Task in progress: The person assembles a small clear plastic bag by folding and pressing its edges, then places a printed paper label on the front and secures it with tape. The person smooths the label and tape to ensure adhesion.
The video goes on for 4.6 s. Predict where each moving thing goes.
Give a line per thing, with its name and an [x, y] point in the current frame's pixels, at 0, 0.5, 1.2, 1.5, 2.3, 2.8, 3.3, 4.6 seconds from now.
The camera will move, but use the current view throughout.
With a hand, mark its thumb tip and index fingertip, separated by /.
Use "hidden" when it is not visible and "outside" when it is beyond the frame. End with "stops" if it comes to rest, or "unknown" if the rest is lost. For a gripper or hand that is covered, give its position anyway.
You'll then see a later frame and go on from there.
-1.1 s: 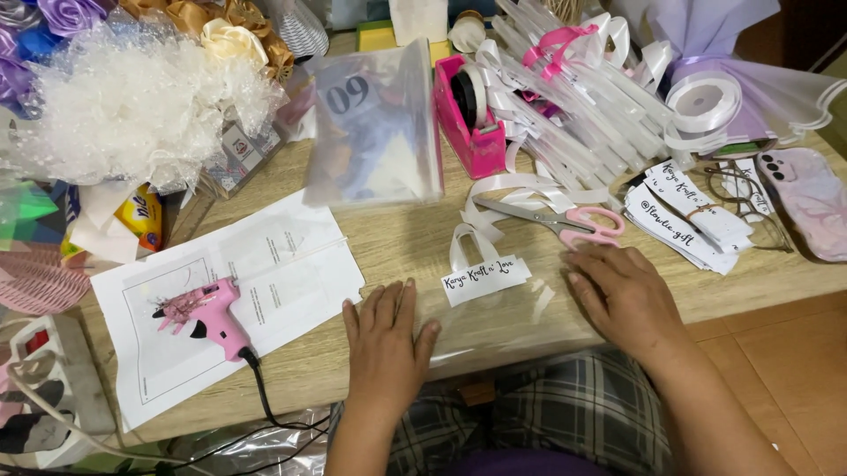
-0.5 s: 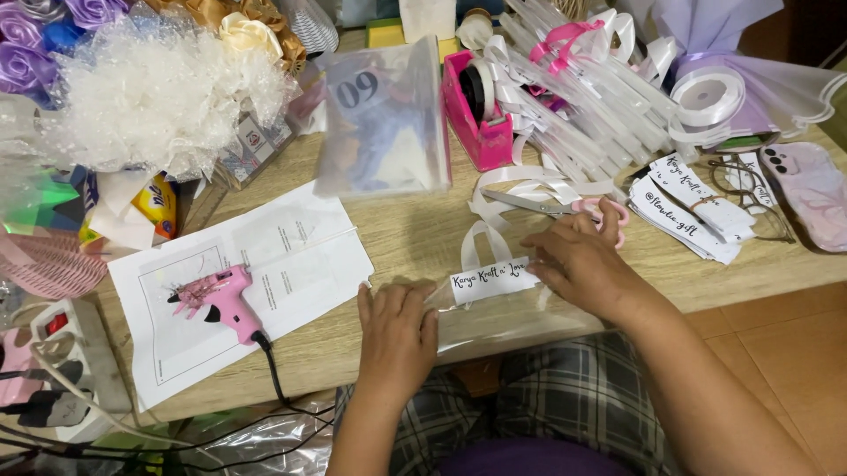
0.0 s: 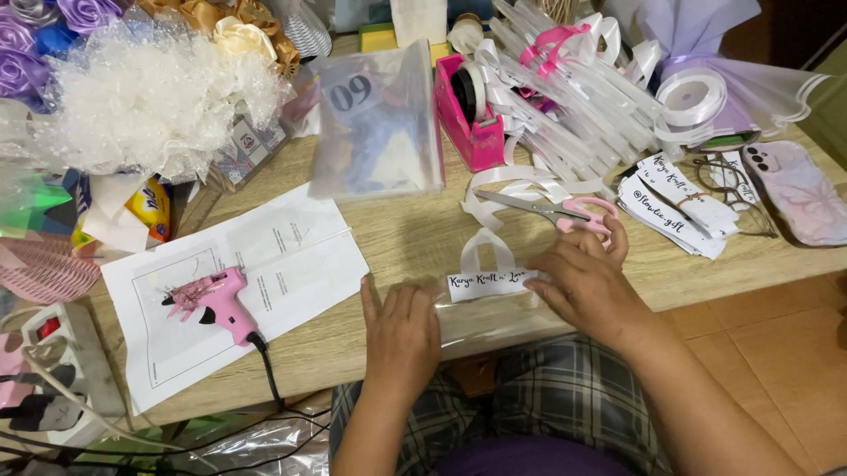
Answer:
clear plastic bag with white ribbon handles and paper label: [487, 299] [488, 296] [501, 296] [502, 294] [506, 301] [507, 299] [508, 302] [503, 291]
left hand: [425, 310]/[438, 294] [447, 301]/[442, 289] [454, 300]/[459, 290] [479, 299]/[472, 302] [487, 304]/[482, 305] [489, 303]/[485, 305] [487, 302]/[484, 308] [479, 299]/[484, 305]
right hand: [527, 285]/[527, 266] [525, 299]/[530, 276] [527, 301]/[523, 296] [529, 300]/[523, 294] [532, 296]/[537, 304] [532, 293]/[530, 301] [536, 290]/[538, 305] [530, 290]/[525, 284]

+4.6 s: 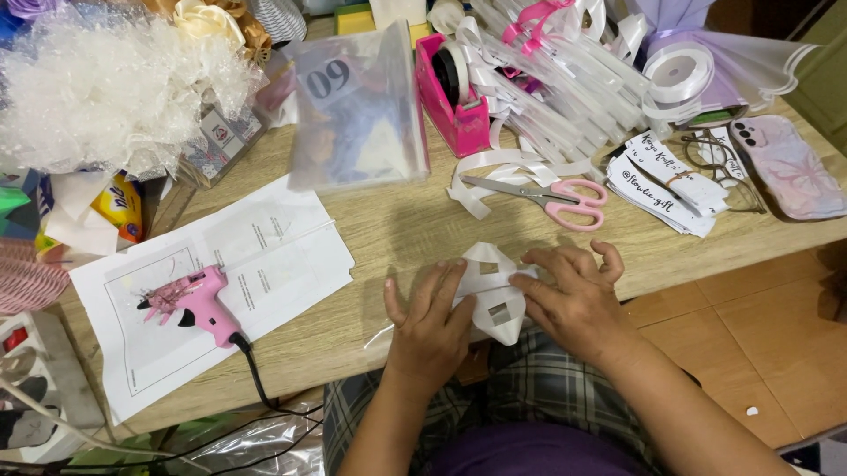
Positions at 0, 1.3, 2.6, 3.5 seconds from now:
left hand: [466, 300]/[471, 306] [472, 298]/[471, 277] [483, 308]/[463, 279] [462, 343]/[443, 298]
right hand: [519, 288]/[513, 282] [502, 301]/[515, 278] [482, 339]/[497, 276] [547, 322]/[578, 267]

